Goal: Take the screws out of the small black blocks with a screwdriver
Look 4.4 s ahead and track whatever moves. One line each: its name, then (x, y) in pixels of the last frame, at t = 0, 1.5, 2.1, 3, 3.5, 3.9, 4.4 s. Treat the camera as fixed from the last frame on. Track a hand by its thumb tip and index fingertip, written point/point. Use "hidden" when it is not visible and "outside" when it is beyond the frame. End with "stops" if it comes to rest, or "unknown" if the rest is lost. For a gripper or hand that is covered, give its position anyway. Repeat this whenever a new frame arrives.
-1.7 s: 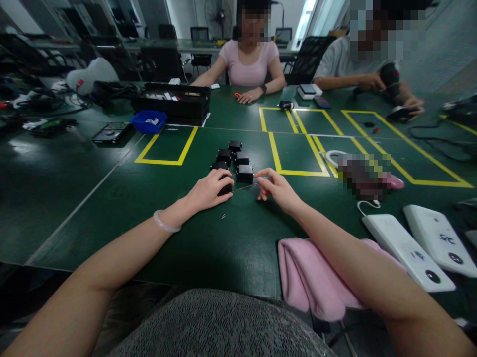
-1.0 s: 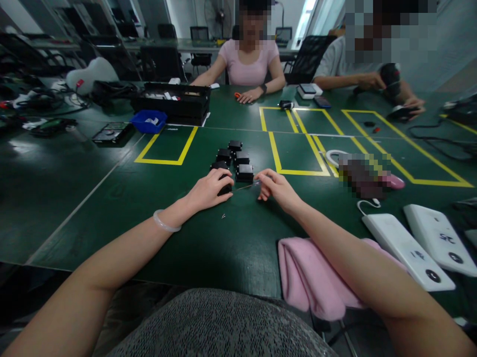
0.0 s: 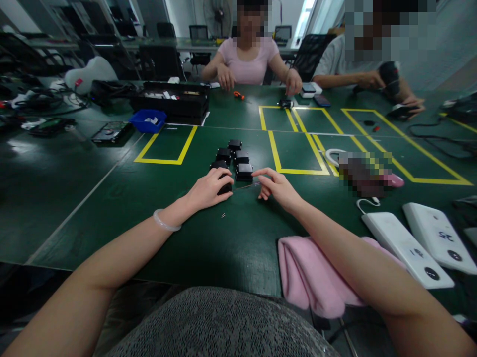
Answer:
small screwdriver: (255, 183) (255, 183) (256, 183) (229, 173) (229, 174) (230, 173) (245, 166)
small black block: (224, 185) (224, 185) (228, 189) stops
left hand: (229, 193)/(231, 185) (229, 193)/(231, 186) (235, 197)/(241, 184) (228, 196)/(237, 179) (224, 195)/(231, 179) (222, 193)/(219, 192) (221, 192)/(219, 191)
right hand: (254, 176)/(253, 177) (252, 178)/(256, 176) (252, 173)/(261, 181) (227, 169)/(222, 166) (226, 175)/(226, 174) (228, 174)/(229, 174) (248, 168)/(241, 173)

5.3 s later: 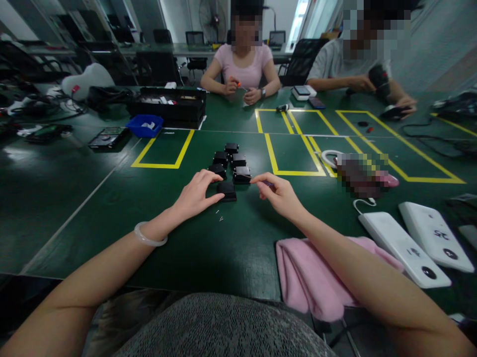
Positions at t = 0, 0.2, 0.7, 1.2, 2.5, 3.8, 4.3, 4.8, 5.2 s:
small screwdriver: (253, 180) (253, 180) (248, 174) (239, 195) (253, 186) (265, 172) stops
small black block: (227, 191) (226, 192) (226, 193) (226, 193) (226, 193) (223, 223) (216, 241) (215, 245) (214, 245)
flat black cover plate: hidden hidden (235, 195) (237, 210) (240, 244) (248, 240) (248, 240) (244, 248) (241, 249)
left hand: (222, 195)/(222, 182) (225, 195)/(222, 184) (231, 198)/(229, 197) (242, 216)/(240, 208) (240, 254)/(246, 237) (217, 228)/(226, 213) (224, 249)/(233, 229) (237, 260)/(250, 250) (238, 256)/(244, 249)
right hand: (256, 183)/(250, 185) (256, 183)/(250, 185) (246, 201)/(244, 185) (244, 207)/(237, 204) (253, 193)/(246, 194) (263, 175)/(259, 177) (263, 171)/(262, 173) stops

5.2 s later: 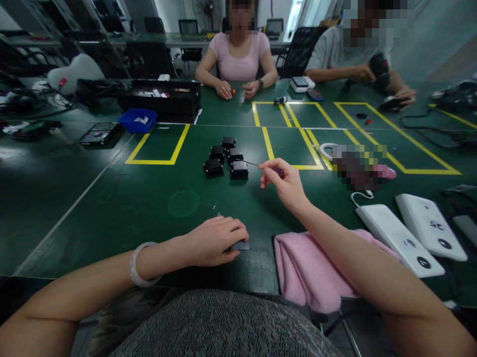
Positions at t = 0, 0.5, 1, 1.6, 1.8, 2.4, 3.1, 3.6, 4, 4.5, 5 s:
small screwdriver: (263, 167) (264, 167) (265, 166) (263, 168) (265, 172) (256, 169) (255, 171) (254, 172) (253, 172) (255, 172) (258, 173)
small black block: (213, 168) (213, 168) (215, 167) (215, 173) (221, 181) (231, 191) (231, 191) (231, 191) (231, 191) (229, 188) (227, 186)
left hand: (237, 251)/(243, 245) (233, 253)/(242, 247) (214, 169)/(215, 157) (215, 178)/(215, 168) (221, 185)/(221, 175) (231, 195)/(232, 184) (231, 196)/(232, 185) (230, 197)/(232, 184) (230, 196)/(234, 182) (227, 190)/(235, 179) (227, 189)/(235, 179)
right hand: (261, 167)/(261, 169) (262, 167)/(261, 169) (262, 167)/(262, 168) (266, 162)/(263, 166) (276, 155)/(265, 166) (256, 147)/(254, 163) (252, 155)/(254, 169) (248, 161)/(250, 171) (249, 166)/(247, 163) (252, 165)/(255, 168) (254, 162)/(258, 168)

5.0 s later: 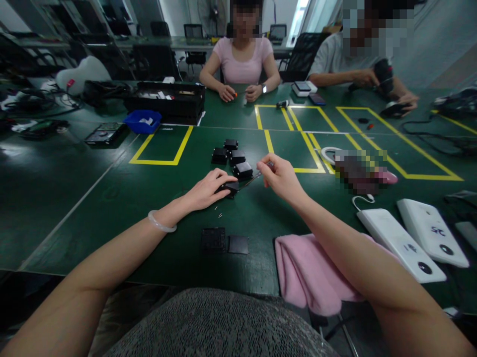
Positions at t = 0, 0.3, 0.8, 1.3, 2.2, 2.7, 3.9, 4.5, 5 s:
small screwdriver: (259, 175) (260, 177) (258, 176) (259, 178) (257, 182) stops
right hand: (256, 164)/(260, 170) (260, 169)/(261, 172) (256, 163)/(260, 168) (257, 166)/(260, 170) (254, 175)/(254, 176) (254, 178)/(255, 176) (252, 178)/(257, 181) (250, 184)/(255, 183) (249, 182)/(258, 182)

